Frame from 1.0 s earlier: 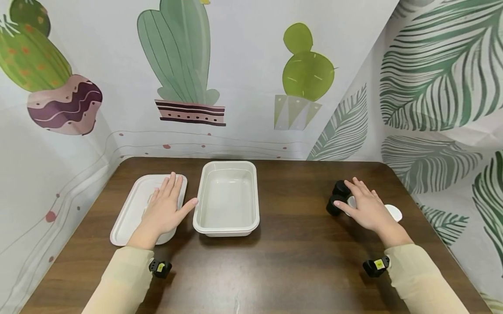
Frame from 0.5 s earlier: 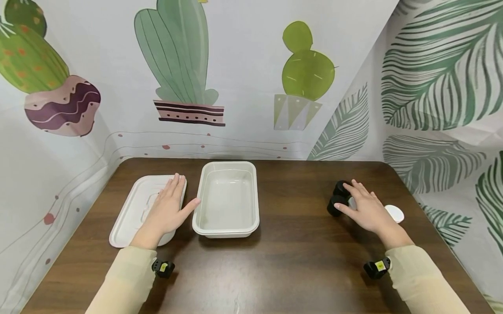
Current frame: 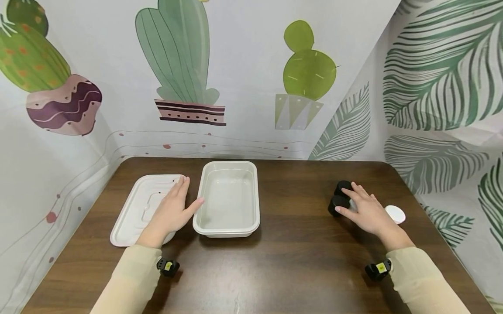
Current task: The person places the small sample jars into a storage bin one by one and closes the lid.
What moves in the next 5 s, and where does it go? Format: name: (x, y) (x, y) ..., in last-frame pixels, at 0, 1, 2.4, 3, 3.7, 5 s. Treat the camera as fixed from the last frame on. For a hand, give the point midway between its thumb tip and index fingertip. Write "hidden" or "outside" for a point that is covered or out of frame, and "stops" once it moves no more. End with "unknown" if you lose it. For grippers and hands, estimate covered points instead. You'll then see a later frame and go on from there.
small black jar: (337, 206) (339, 205) (339, 198) (334, 196) (325, 195) (312, 187)
right hand: (342, 199) (341, 204) (339, 195) (335, 194) (326, 192) (312, 185)

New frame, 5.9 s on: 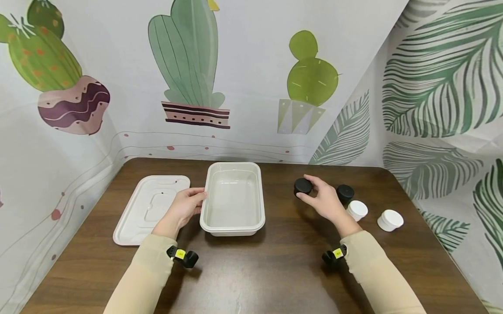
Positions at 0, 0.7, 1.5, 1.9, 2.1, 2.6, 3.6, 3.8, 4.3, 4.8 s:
small black jar: (303, 188) (294, 186) (286, 184) (283, 182) (280, 181) (274, 179) (260, 178) (256, 178) (250, 179) (245, 180)
right hand: (303, 184) (294, 183) (286, 181) (282, 180) (279, 179) (273, 177) (258, 176) (255, 176) (248, 178) (243, 178)

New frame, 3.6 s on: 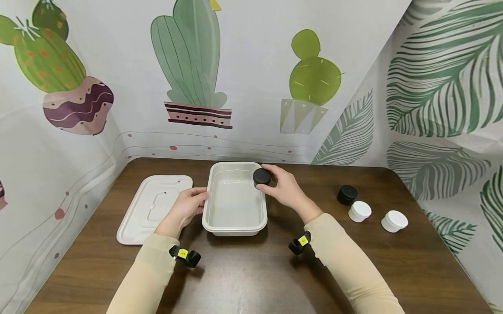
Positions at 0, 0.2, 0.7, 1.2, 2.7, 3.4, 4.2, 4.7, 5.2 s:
small black jar: (262, 178) (258, 178) (252, 180) (247, 180) (231, 182) (228, 183) (226, 188) stops
right hand: (261, 176) (257, 176) (250, 178) (245, 178) (229, 179) (225, 180) (224, 187) stops

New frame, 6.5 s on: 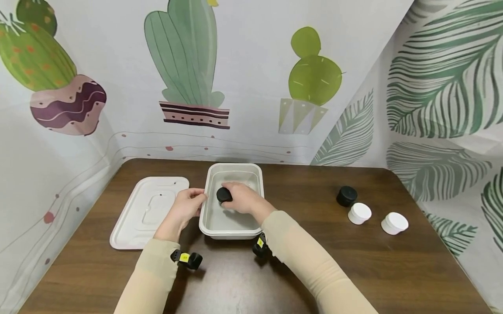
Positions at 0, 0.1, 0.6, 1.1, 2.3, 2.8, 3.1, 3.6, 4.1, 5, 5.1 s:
right hand: (222, 194) (222, 193) (221, 184) (236, 180) (257, 184) (266, 186) (272, 187) (282, 189) (293, 189) (315, 189) (316, 188)

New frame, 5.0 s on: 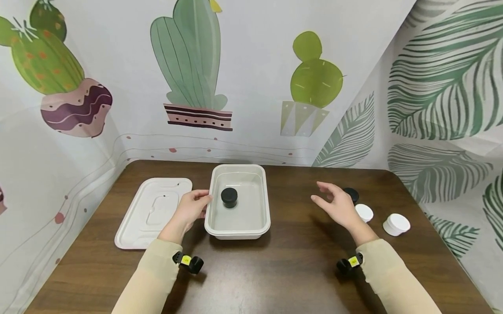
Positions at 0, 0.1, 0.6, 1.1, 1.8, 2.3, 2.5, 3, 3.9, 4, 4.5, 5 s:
right hand: (316, 190) (318, 189) (331, 184) (343, 181) (345, 185) (342, 190) (342, 191) (343, 192) (346, 193) (347, 193) (349, 191) (348, 187)

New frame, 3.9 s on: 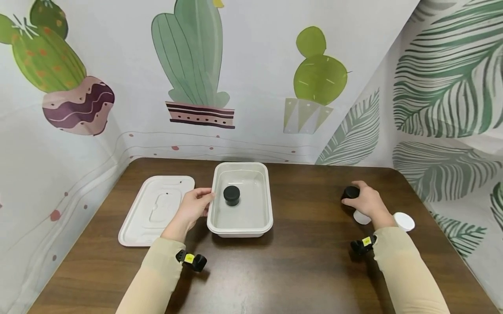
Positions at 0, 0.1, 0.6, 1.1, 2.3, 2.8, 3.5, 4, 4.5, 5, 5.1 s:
small black jar: (351, 194) (351, 195) (354, 194) (352, 191) (344, 187) (340, 188) (329, 191) (320, 192) (312, 193) (306, 192) (305, 192)
right hand: (350, 191) (351, 192) (352, 190) (352, 186) (343, 183) (339, 183) (327, 187) (318, 187) (311, 188) (305, 189) (304, 188)

